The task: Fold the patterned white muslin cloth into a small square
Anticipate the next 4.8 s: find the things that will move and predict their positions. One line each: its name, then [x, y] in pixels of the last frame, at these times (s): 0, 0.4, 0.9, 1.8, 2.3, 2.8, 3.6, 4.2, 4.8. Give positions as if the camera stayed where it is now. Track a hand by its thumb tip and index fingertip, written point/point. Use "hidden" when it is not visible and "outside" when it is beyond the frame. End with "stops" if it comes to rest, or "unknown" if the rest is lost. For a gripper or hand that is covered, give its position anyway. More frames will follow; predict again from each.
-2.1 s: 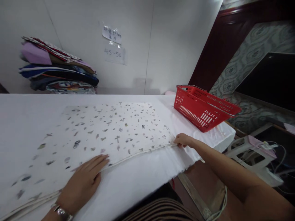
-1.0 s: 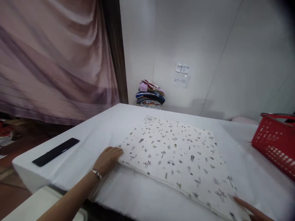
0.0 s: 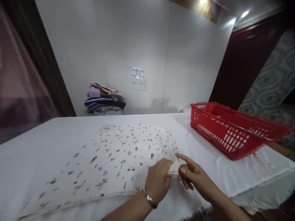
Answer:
patterned white muslin cloth: [125, 155] [124, 149] [122, 149] [133, 111] [137, 97] [139, 125] [140, 143] stops
left hand: [170, 170]/[174, 171] [150, 164]/[158, 162] [148, 165]/[156, 158] unknown
right hand: [180, 165]/[176, 154] [170, 136]/[168, 142] [162, 137]/[165, 139] unknown

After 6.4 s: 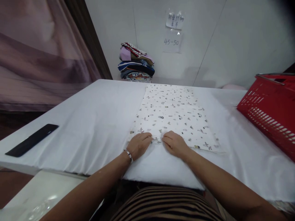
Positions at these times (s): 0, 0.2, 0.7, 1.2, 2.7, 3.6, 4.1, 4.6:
left hand: [151, 141]/[153, 140] [151, 140]/[152, 140] [150, 141]/[151, 142] [149, 141]/[151, 143] [149, 139]/[152, 137] [145, 131]/[150, 129] [148, 139]/[150, 139] [145, 140]/[150, 139]
right hand: [165, 142]/[162, 142] [165, 143]/[163, 143] [166, 143]/[162, 142] [166, 141]/[163, 142] [166, 139]/[162, 139] [167, 133]/[162, 132] [164, 139]/[161, 139] [164, 139]/[162, 140]

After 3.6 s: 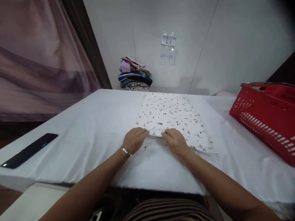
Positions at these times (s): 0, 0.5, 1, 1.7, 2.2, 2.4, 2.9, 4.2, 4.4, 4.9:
patterned white muslin cloth: [171, 117] [170, 120] [169, 120] [167, 124] [172, 125] [167, 123] [167, 122] [164, 121] stops
left hand: [145, 137]/[149, 136] [148, 146]/[149, 146] [145, 147]/[150, 146] [143, 154]/[147, 155] [138, 152]/[140, 154] [130, 155]/[135, 154] [155, 155]/[155, 153] [155, 155]/[156, 154] [154, 155]/[156, 154] [156, 154]/[157, 153]
right hand: [166, 139]/[161, 138] [163, 145]/[160, 145] [164, 145]/[161, 146] [166, 156]/[161, 158] [165, 157]/[159, 157] [157, 159]/[156, 160] [161, 156]/[155, 148] [214, 154]/[221, 160] [214, 156]/[220, 160] [218, 148]/[220, 148]

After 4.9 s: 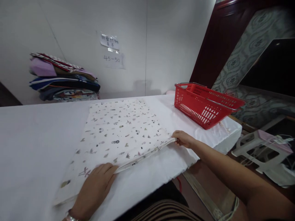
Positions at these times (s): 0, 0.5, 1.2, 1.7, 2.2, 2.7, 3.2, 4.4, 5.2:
left hand: [117, 173]/[119, 170] [117, 173]/[119, 171] [140, 164]/[139, 166] [136, 159]/[136, 161] [136, 161]/[136, 165] [140, 165]/[138, 165] [135, 164]/[140, 161] [135, 160]/[140, 159] [141, 162]/[142, 164]
right hand: [171, 137]/[173, 136] [171, 139]/[171, 139] [167, 151]/[164, 151] [165, 147]/[162, 148] [166, 151]/[164, 152] [167, 148]/[164, 150] stops

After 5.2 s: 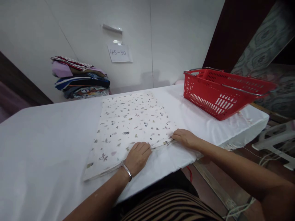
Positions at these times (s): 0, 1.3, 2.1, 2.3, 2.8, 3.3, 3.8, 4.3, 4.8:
left hand: [149, 151]/[150, 153] [150, 151]/[151, 150] [147, 148]/[149, 149] [147, 150]/[150, 151] [149, 149]/[151, 151] [153, 153]/[155, 153] [152, 152]/[157, 149] [150, 147]/[154, 146] [150, 142]/[152, 143]
right hand: [175, 138]/[172, 139] [175, 138]/[174, 142] [174, 140]/[176, 141] [174, 142]/[176, 143] [176, 140]/[177, 142] [178, 144]/[177, 145] [179, 144]/[174, 144] [177, 142]/[173, 141] [178, 136]/[175, 136]

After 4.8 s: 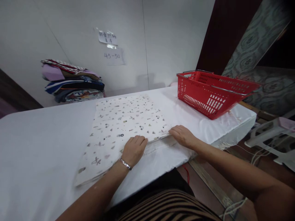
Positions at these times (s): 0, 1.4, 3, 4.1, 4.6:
left hand: [144, 144]/[147, 144] [144, 150]/[149, 150] [149, 159]/[154, 154] [115, 168]/[120, 160] [97, 174]/[104, 167]
right hand: [172, 136]/[170, 137] [175, 140]/[172, 142] [170, 148]/[163, 147] unknown

